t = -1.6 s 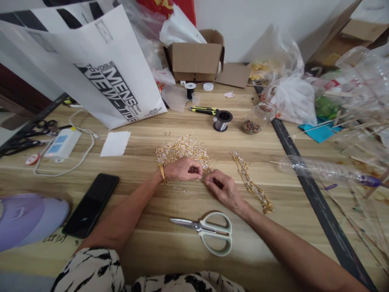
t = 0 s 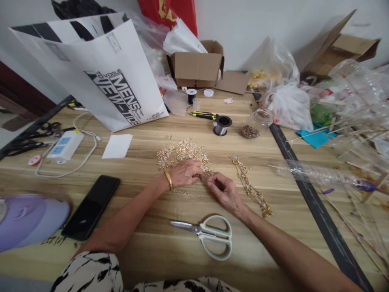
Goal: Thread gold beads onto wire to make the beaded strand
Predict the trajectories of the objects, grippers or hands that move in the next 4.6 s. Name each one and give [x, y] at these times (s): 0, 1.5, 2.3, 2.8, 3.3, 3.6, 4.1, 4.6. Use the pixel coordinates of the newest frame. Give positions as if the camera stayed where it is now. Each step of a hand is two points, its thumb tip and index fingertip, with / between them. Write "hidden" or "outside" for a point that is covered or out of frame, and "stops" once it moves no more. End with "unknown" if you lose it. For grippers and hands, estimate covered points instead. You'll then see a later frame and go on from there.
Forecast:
left hand: [199, 178]/[201, 180] [198, 172]/[198, 174] [197, 168]/[199, 169] [201, 169]/[201, 168] [202, 171]/[202, 171] [201, 173]/[201, 174] [200, 174]/[200, 175] [197, 173]/[199, 175]

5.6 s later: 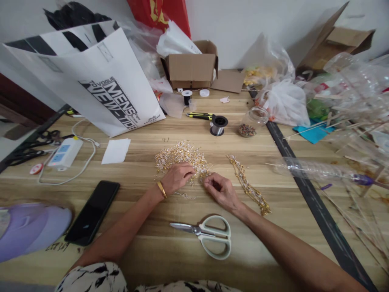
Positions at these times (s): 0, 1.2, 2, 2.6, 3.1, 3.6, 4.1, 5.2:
small gold bead: [194, 174] [203, 176] [203, 177] [203, 179] [204, 179] [204, 179] [204, 180] hidden
left hand: [194, 173]/[196, 177] [203, 179]/[202, 180] [204, 179]/[203, 181] [204, 180]/[203, 181] [205, 182]/[204, 182] [205, 182]/[204, 182] [206, 180]/[204, 183] [203, 183]/[204, 184]

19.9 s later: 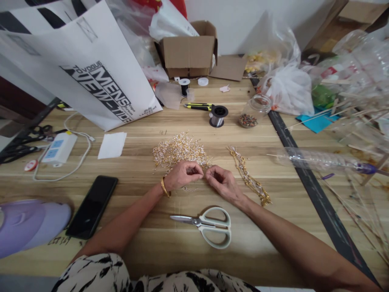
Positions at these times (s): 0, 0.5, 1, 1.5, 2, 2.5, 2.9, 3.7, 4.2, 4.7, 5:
left hand: [204, 178]/[202, 177] [204, 177]/[202, 177] [203, 170]/[202, 170] [203, 171]/[203, 171] [205, 171]/[204, 171] [206, 166]/[205, 166] [209, 172]/[207, 171] [210, 174]/[206, 173] [208, 174]/[206, 174] stops

